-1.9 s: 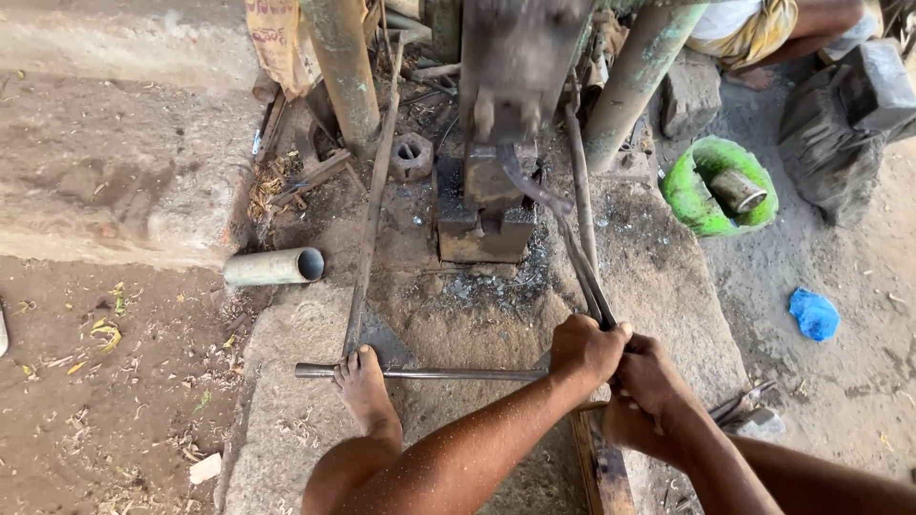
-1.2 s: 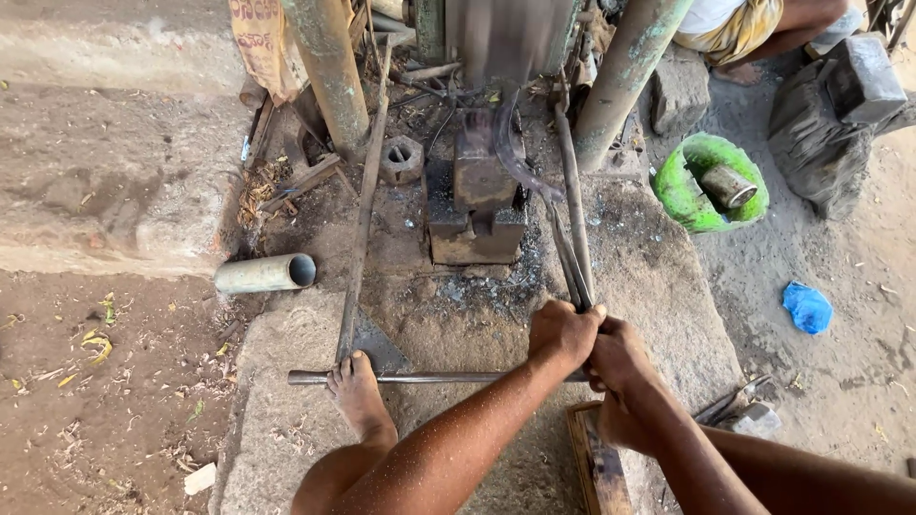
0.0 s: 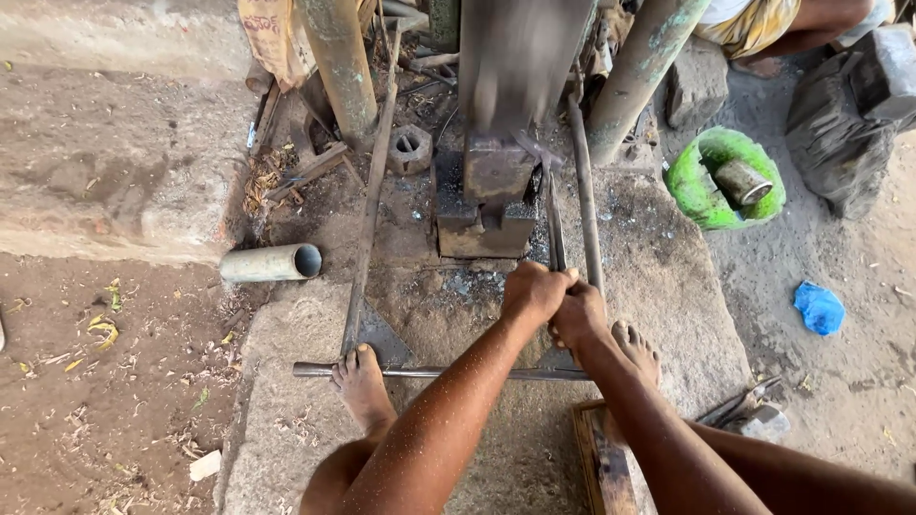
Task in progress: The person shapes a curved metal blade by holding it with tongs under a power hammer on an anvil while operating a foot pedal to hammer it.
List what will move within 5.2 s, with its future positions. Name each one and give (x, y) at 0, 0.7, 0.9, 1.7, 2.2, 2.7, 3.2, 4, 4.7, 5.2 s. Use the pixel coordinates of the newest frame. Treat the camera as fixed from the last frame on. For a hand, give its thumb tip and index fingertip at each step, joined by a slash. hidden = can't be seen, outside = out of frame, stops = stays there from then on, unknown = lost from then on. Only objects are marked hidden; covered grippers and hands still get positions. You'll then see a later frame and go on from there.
long metal tongs: (555, 240) (544, 218) (543, 218) (576, 242) (593, 255) (602, 280) (578, 264) (563, 229) (564, 287) (591, 294)
curved metal blade: (527, 145) (509, 112) (509, 119) (521, 133) (527, 145) (527, 173) (505, 154) (505, 126) (506, 195) (526, 198)
left hand: (571, 274)/(563, 295) (555, 247)/(545, 266) (555, 246)/(548, 265) (597, 274)/(589, 292) (622, 291)/(610, 315) (643, 327)/(630, 357) (610, 297)/(599, 315) (566, 254)/(549, 277) (593, 302)/(577, 320) (641, 321)/(625, 330)
right hand: (552, 292)/(551, 294) (533, 266)/(531, 270) (534, 266)/(534, 267) (576, 297)/(576, 301) (600, 316)/(598, 326) (624, 353)/(621, 363) (594, 323)/(587, 329) (569, 269)/(561, 267) (563, 356)/(567, 368) (599, 382)/(601, 400)

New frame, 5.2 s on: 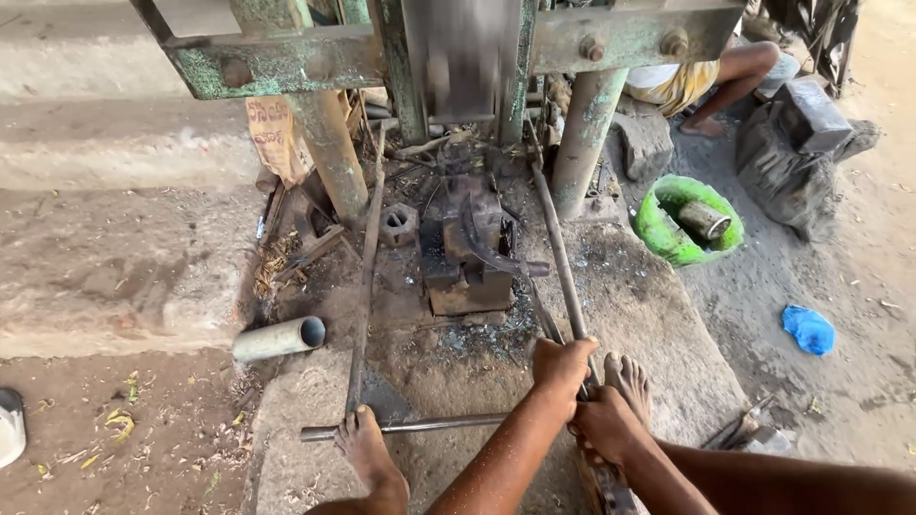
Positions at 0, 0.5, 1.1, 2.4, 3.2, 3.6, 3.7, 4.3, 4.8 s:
long metal tongs: (550, 326) (545, 312) (471, 311) (483, 276) (465, 281) (454, 288) (450, 291) (432, 299) (423, 324)
curved metal blade: (482, 252) (471, 216) (455, 228) (464, 206) (456, 207) (451, 215) (450, 216) (445, 216) (441, 232)
left hand: (593, 344)/(583, 355) (588, 331)/(589, 341) (497, 324)/(500, 342) (509, 304)/(506, 318) (484, 296)/(490, 312) (472, 305)/(478, 322) (467, 307)/(474, 324) (447, 318)/(452, 335) (433, 343)/(438, 359)
right hand: (570, 407)/(574, 423) (592, 427)/(614, 400) (493, 386)/(500, 400) (506, 325)/(512, 347) (489, 345)/(493, 359) (473, 359)/(479, 373) (468, 362)/(472, 372) (445, 369)/(446, 378) (428, 391)/(434, 400)

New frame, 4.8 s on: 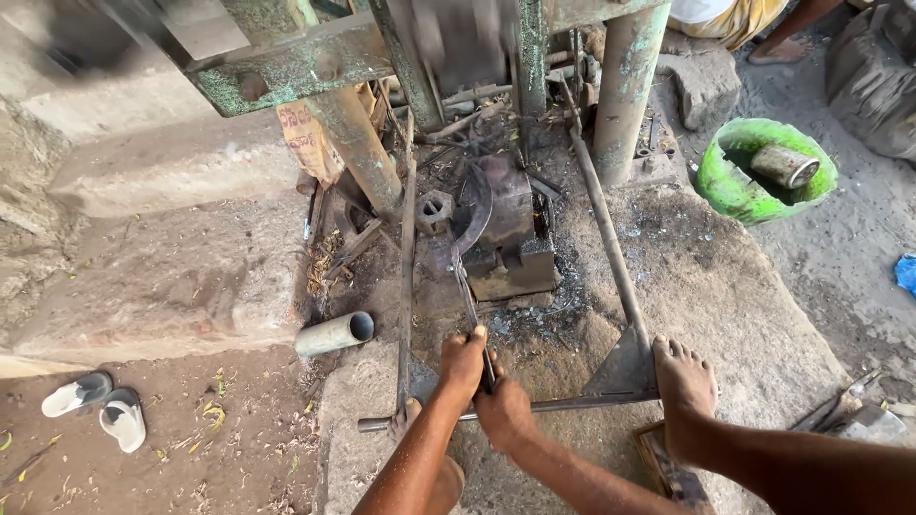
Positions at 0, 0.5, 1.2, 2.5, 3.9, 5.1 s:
long metal tongs: (469, 310) (466, 338) (488, 308) (506, 271) (523, 250) (499, 272)
curved metal blade: (481, 213) (492, 231) (511, 209) (511, 191) (499, 178) (502, 202)
left hand: (481, 329)/(488, 345) (472, 362)/(478, 380) (497, 338)/(505, 342) (522, 296)/(528, 308) (541, 294)/(548, 303) (515, 294)/(521, 317)
right hand: (478, 380)/(486, 388) (461, 435)/(474, 416) (486, 390)/(492, 394) (533, 317)/(524, 357) (550, 282)/(553, 322) (527, 323)/(520, 362)

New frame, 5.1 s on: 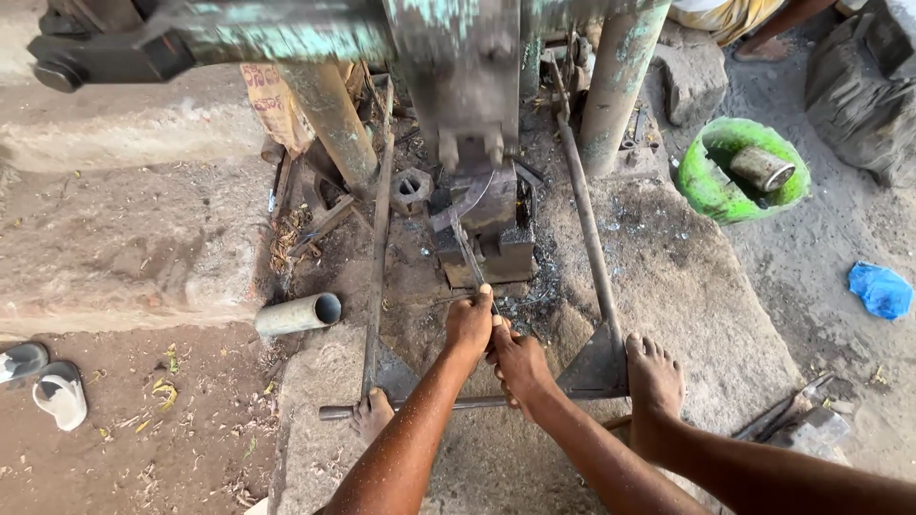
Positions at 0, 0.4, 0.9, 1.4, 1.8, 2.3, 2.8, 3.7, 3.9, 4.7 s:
long metal tongs: (472, 266) (471, 266) (466, 278) (464, 289) (457, 304) (464, 284) (468, 272) (475, 267) (477, 262) (497, 253)
curved metal blade: (477, 190) (480, 187) (486, 189) (488, 197) (486, 208) (487, 199) (488, 182) (489, 182) (484, 184) (483, 174)
left hand: (488, 289)/(494, 313) (482, 293)/(490, 319) (476, 303)/(482, 329) (470, 316)/(477, 339) (460, 330)/(468, 351) (471, 315)/(479, 329) (478, 301)/(488, 316) (491, 291)/(494, 318) (495, 287)/(500, 313) (516, 292)/(521, 308)
right hand: (500, 322)/(492, 363) (493, 325)/(481, 364) (483, 341)/(469, 363) (475, 353)/(464, 370) (465, 368)/(462, 374) (479, 349)/(471, 363) (489, 332)/(476, 365) (504, 325)/(494, 362) (511, 320)/(501, 353) (526, 294)/(523, 332)

